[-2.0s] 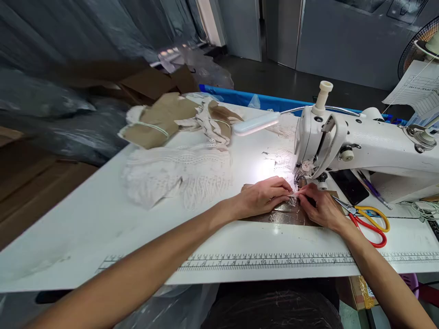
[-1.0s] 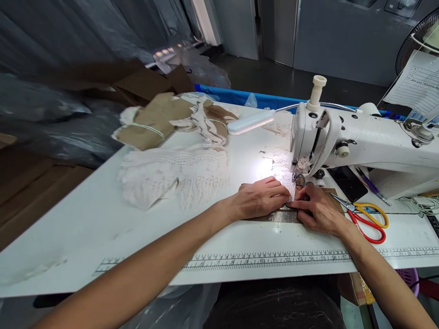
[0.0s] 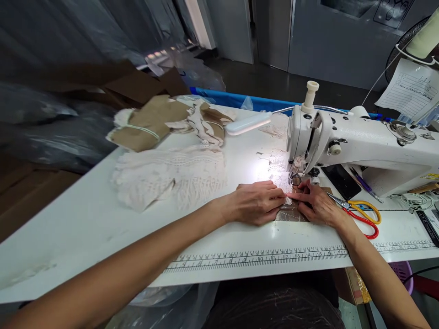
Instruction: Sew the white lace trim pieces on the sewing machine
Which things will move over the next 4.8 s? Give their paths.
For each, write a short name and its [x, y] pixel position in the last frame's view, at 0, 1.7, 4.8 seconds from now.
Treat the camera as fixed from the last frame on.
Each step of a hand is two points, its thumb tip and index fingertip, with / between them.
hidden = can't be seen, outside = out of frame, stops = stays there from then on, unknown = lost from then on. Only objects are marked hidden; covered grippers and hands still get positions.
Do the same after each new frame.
white fringed lace piece: [281, 183] [276, 170] [272, 165]
left hand: [280, 206]/[280, 207] [280, 199]/[287, 186] [227, 218]/[227, 230]
right hand: [299, 203]/[285, 196] [307, 178]/[303, 187] [294, 266]/[308, 199]

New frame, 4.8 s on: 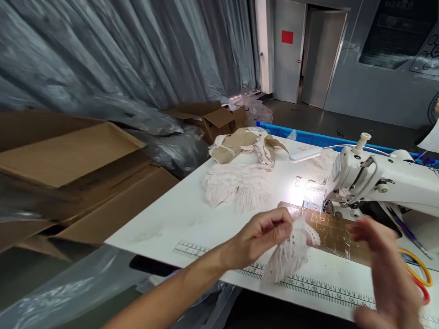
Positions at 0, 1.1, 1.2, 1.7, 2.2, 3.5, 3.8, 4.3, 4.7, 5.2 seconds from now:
white fringed lace piece: [291, 247] [325, 229] [325, 229] [313, 230] [307, 232] [306, 229] [305, 230] [305, 228] [307, 234] [311, 227]
left hand: [293, 226]/[281, 239] [313, 240]/[316, 224] [310, 246]/[317, 227] [314, 225]/[310, 210] [308, 223]/[307, 207] [312, 221]/[305, 206] [305, 221]/[305, 206] [306, 217]/[304, 207] [315, 227]/[316, 223] [316, 226]/[316, 217]
right hand: [334, 295]/[349, 228] [341, 217]/[342, 220] [342, 219]/[344, 223] [329, 216]/[325, 215] [328, 231]/[317, 221] [328, 243]/[314, 233] [329, 244]/[314, 232] [328, 244]/[314, 232] [326, 244]/[315, 231] [326, 241]/[317, 229]

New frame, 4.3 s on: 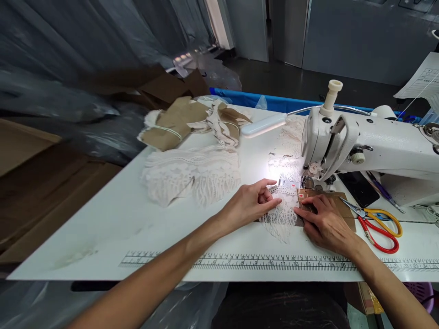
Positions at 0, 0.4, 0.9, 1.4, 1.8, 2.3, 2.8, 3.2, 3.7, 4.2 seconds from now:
white fringed lace piece: [281, 209] [285, 214] [289, 206] [292, 202] [292, 203] [293, 200] [293, 199] [293, 196] [292, 189] [295, 190]
left hand: [280, 199]/[279, 187] [293, 206]/[294, 201] [294, 204]/[294, 194] [294, 201]/[297, 190] [295, 201]/[297, 190] [296, 201]/[300, 190] [293, 204]/[295, 199] [296, 199]/[297, 192] [291, 177]/[294, 173] [291, 202]/[294, 198]
right hand: [308, 220]/[293, 211] [306, 220]/[293, 209] [305, 217]/[296, 207] [307, 210]/[297, 200] [306, 209]/[298, 199] [306, 208]/[298, 199] [306, 208]/[299, 199] [304, 205]/[298, 191] [314, 205]/[307, 187] [324, 212]/[312, 200]

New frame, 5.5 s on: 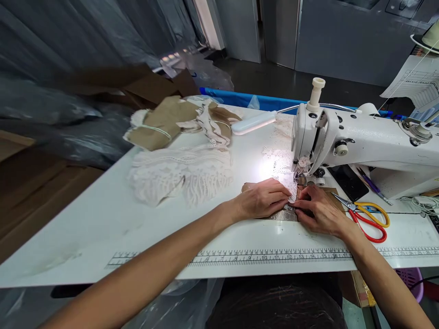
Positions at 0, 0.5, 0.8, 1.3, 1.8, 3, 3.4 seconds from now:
white fringed lace piece: [286, 185] [286, 186] [286, 185] [285, 180] [284, 178] [281, 171] [281, 169]
left hand: [288, 199]/[292, 200] [289, 204]/[290, 204] [289, 201]/[288, 205] [285, 210]/[288, 210] [286, 207]/[287, 202] [288, 204]/[291, 188] [288, 203]/[292, 185]
right hand: [296, 212]/[290, 209] [303, 200]/[293, 188] [302, 200]/[292, 189] [302, 206]/[290, 198] [299, 199]/[289, 190] [305, 196]/[296, 186] [310, 180]/[308, 189]

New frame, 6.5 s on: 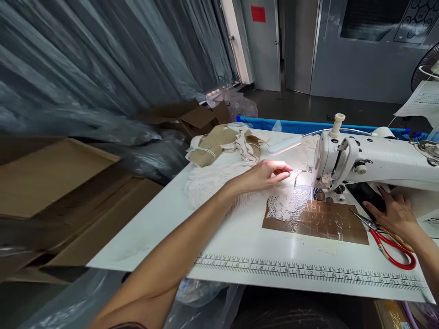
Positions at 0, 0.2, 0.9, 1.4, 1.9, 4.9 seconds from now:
scissors with red and yellow handles: [384, 240] [384, 240] [384, 240] [384, 235] [391, 236] [397, 248]
left hand: [290, 175]/[292, 176] [300, 184]/[301, 186] [308, 194]/[307, 188] [309, 193]/[307, 184] [312, 197]/[307, 186] [259, 176]/[262, 162]
right hand: [366, 201]/[378, 190] [359, 198]/[369, 186] [349, 195]/[365, 184] [381, 217]/[383, 202] [395, 244]/[384, 224] unknown

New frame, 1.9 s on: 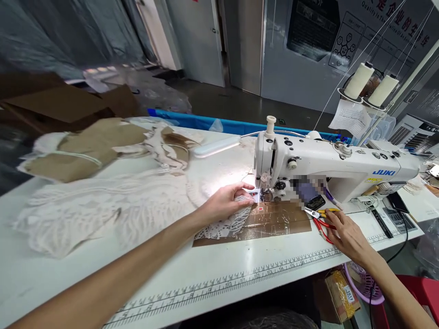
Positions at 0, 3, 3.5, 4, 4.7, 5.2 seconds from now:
white fringed lace piece: hidden hidden hidden [130, 211] [235, 222] [269, 245]
scissors with red and yellow handles: [324, 220] [330, 228] stops
left hand: [257, 201]/[253, 191] [180, 187]/[187, 168] [97, 179]/[107, 182] [166, 204]/[142, 208] [229, 232]/[232, 236] [244, 258]/[262, 249]

